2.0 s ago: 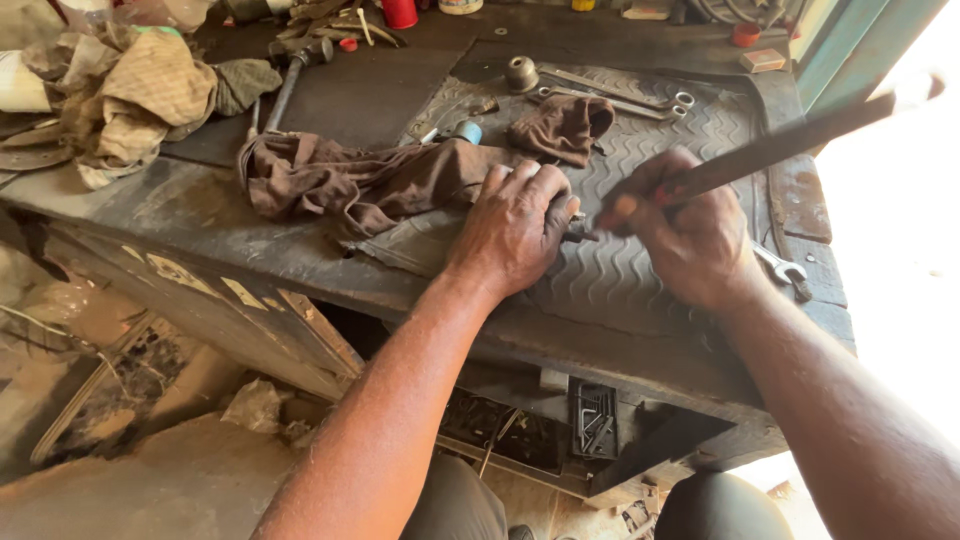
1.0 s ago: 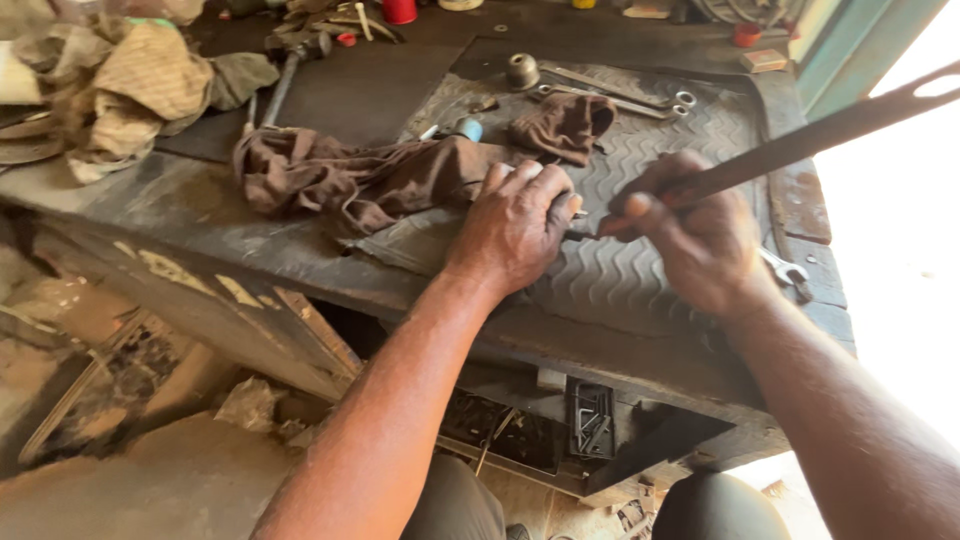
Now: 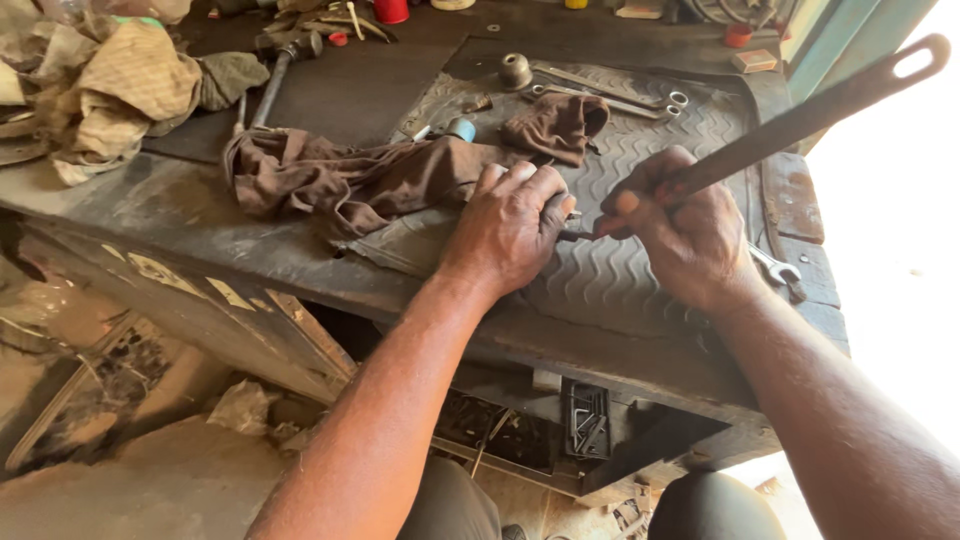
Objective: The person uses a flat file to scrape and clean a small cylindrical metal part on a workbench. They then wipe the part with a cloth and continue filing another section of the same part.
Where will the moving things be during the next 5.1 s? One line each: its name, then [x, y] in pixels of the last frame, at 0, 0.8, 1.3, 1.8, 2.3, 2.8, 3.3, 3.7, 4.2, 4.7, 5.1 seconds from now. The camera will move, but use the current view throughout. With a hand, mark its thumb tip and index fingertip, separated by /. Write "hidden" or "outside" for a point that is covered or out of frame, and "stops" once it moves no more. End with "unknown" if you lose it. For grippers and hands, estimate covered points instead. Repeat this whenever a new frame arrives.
flat metal file with red paint: [768, 139] [771, 147] [787, 132] [772, 129] [777, 124] [761, 133] [708, 129] [729, 122] [679, 147] [709, 123] [719, 125]
left hand: [568, 199]/[555, 194] [569, 201]/[557, 194] [569, 199]/[556, 193] [572, 203]/[557, 196] [572, 203]/[557, 194] [564, 213]/[555, 201] [562, 212]/[558, 207] [562, 213]/[554, 211] [560, 213]/[552, 209] [550, 212]/[544, 209] [537, 216]/[537, 213]
right hand: [624, 197]/[630, 202] [632, 188]/[635, 192] [664, 172]/[670, 152] [626, 183]/[635, 184] [643, 174]/[647, 164] [653, 178]/[651, 158] [630, 192]/[638, 175] [625, 191]/[627, 175] [617, 196]/[625, 180] [606, 199]/[622, 183] [622, 173]/[627, 166]

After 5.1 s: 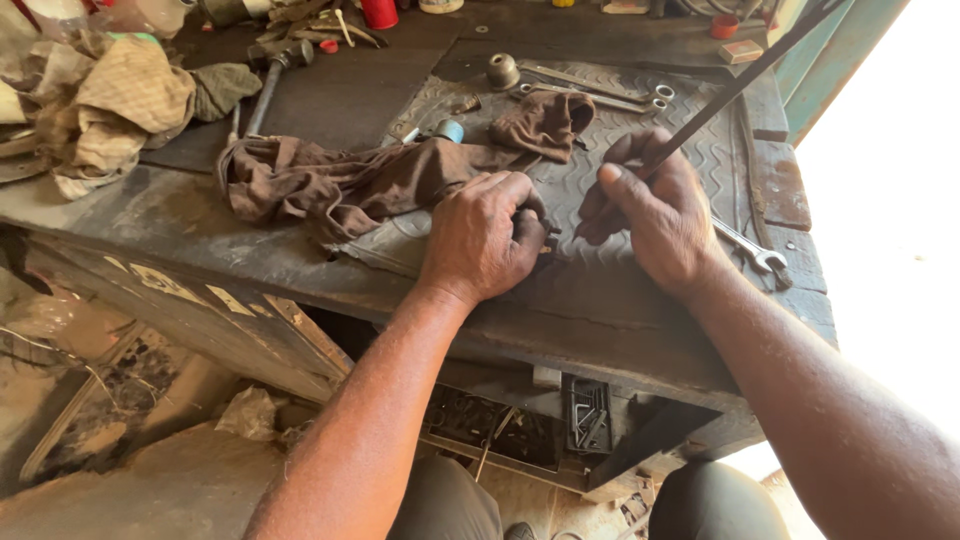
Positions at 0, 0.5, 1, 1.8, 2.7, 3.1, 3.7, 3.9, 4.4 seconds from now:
flat metal file with red paint: [702, 117] [654, 133] [669, 95] [587, 160] [610, 177] stops
cylindrical metal solenoid: [543, 233] [541, 235] [535, 233] [527, 228] [552, 244] hidden hidden hidden [575, 240]
left hand: [527, 215]/[527, 211] [521, 214]/[521, 210] [526, 195]/[519, 194] [521, 179]/[498, 196] [555, 205]/[526, 225] [581, 315]/[575, 284] [577, 375]/[587, 354] [572, 415]/[584, 394] [595, 251]/[594, 244]
right hand: [609, 169]/[614, 161] [577, 197]/[594, 193] [608, 154]/[641, 134] [545, 207]/[560, 172] [575, 229]/[582, 214] [650, 329]/[651, 295] [623, 342]/[623, 315] [618, 358]/[623, 308] [617, 319]/[619, 248]

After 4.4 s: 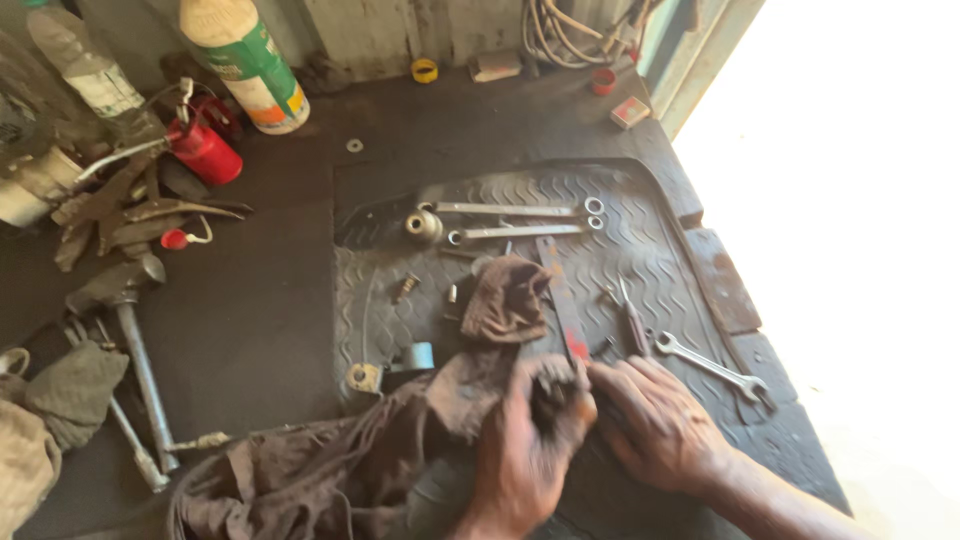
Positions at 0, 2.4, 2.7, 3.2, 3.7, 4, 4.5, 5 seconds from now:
cylindrical metal solenoid: [555, 390] [608, 354] [604, 354] [611, 344] [613, 345] [614, 348] [611, 348] [654, 379]
beige striped cloth: [22, 468] outside [128, 495] [418, 477] [373, 467] [370, 465] [349, 453] [415, 440]
left hand: [585, 412]/[568, 378] [33, 418]/outside [177, 412]/[170, 395] [364, 410]/[362, 411] [376, 535]/[353, 486] [370, 499]/[346, 467] [147, 458]/[115, 438] [476, 379]/[485, 360]
right hand: [607, 425]/[587, 363] [595, 384]/[592, 326] [593, 381]/[587, 327] [601, 373]/[597, 319] [602, 373]/[596, 321] [603, 374]/[599, 321] [598, 377]/[590, 324] [648, 395]/[615, 329]

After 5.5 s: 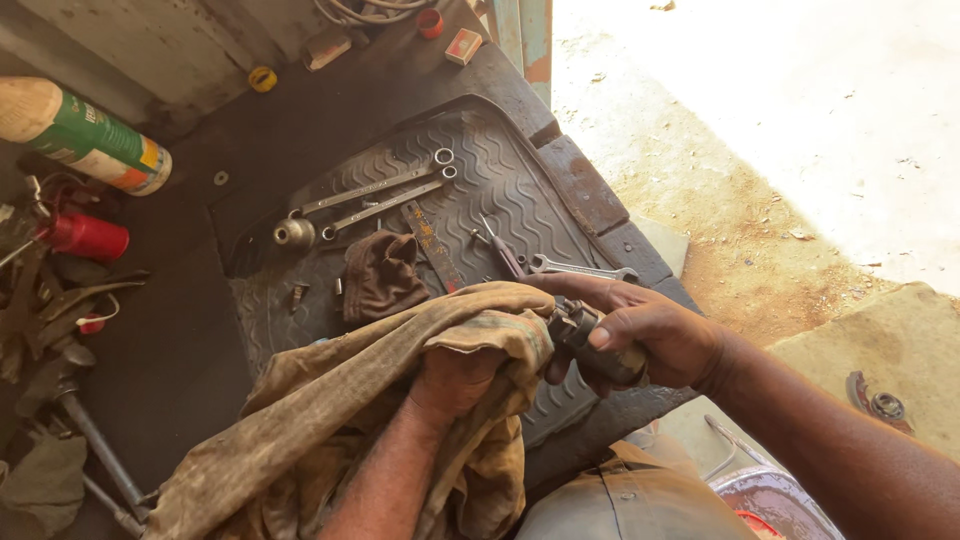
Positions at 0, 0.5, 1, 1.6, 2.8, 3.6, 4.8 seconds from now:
cylindrical metal solenoid: [598, 343] [562, 319] [585, 332] [579, 342] [608, 368] [586, 370] [572, 376]
beige striped cloth: [375, 397] [368, 398] [366, 400] [374, 399] [367, 409] stops
left hand: [520, 327]/[539, 319] [510, 303]/[519, 291] [525, 338]/[524, 306] [523, 336]/[528, 311] [499, 342]/[533, 318] [521, 369]/[510, 326] [501, 366]/[485, 329]
right hand: [604, 336]/[529, 286] [559, 348]/[547, 233] [572, 369]/[569, 248] [568, 371]/[568, 249] [623, 338]/[529, 305] [598, 398]/[530, 282] [565, 433]/[542, 266]

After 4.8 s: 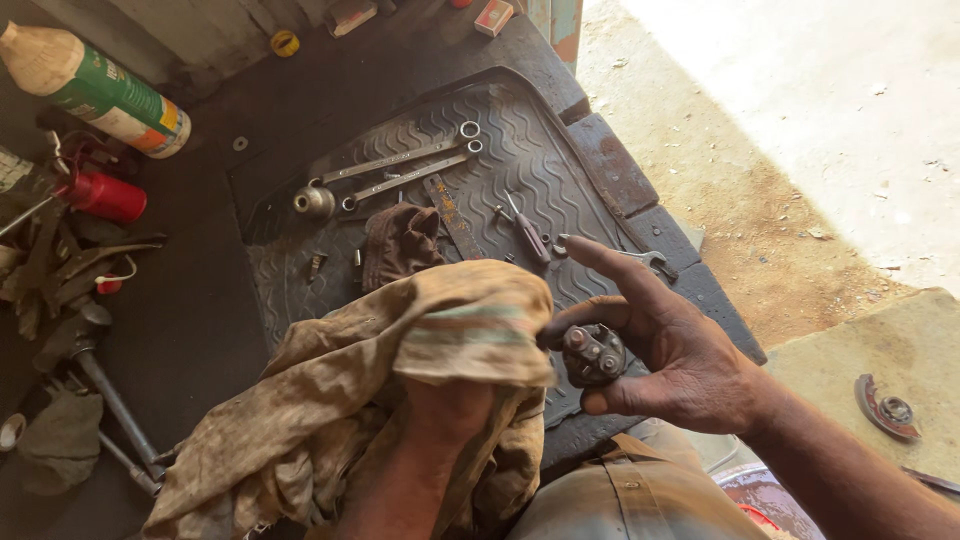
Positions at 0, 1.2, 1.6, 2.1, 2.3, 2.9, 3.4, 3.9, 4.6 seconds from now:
cylindrical metal solenoid: [595, 355] [633, 360] [634, 334] [590, 317] [615, 313] [551, 284] [540, 308] [559, 324] [557, 349]
beige striped cloth: [382, 387] [373, 392] [379, 401] [358, 401] [356, 403] [381, 399] [365, 408] [368, 430] [365, 427]
left hand: [518, 345]/[505, 307] [553, 339]/[558, 310] [556, 309]/[562, 283] [444, 261]/[439, 231] [445, 271]/[455, 242] [585, 353]/[559, 326] [554, 352]/[544, 327] [584, 378]/[570, 354] [570, 402]/[557, 383]
right hand: [587, 411]/[568, 244] [648, 325]/[548, 303] [620, 313]/[533, 282] [584, 327]/[548, 242] [616, 324]/[578, 253] [564, 298]/[535, 273] [593, 286]/[576, 257] [581, 308]/[558, 304] [585, 306]/[564, 308]

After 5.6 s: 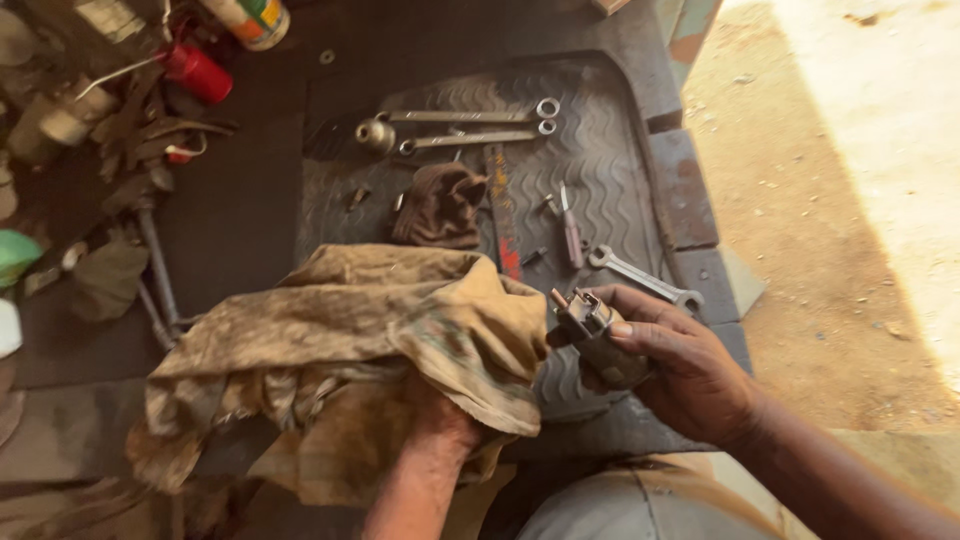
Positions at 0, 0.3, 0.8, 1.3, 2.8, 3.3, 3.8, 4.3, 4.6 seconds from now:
cylindrical metal solenoid: [603, 339] [601, 341] [605, 364] [576, 321] [605, 342] [610, 348] [601, 365] [610, 352] [620, 337]
left hand: [507, 345]/[504, 321] [536, 353]/[525, 321] [565, 378]/[541, 328] [488, 317]/[497, 293] [457, 360]/[473, 330] [513, 360]/[501, 326] [531, 355]/[529, 330] [405, 327]/[396, 301] [387, 349]/[417, 317]
right hand: [621, 326]/[571, 303] [618, 321]/[570, 306] [612, 319]/[561, 345] [566, 358]/[563, 274] [585, 384]/[605, 311] [586, 377]/[596, 319] [587, 379]/[589, 337] [604, 388]/[594, 317] [629, 370]/[609, 304]

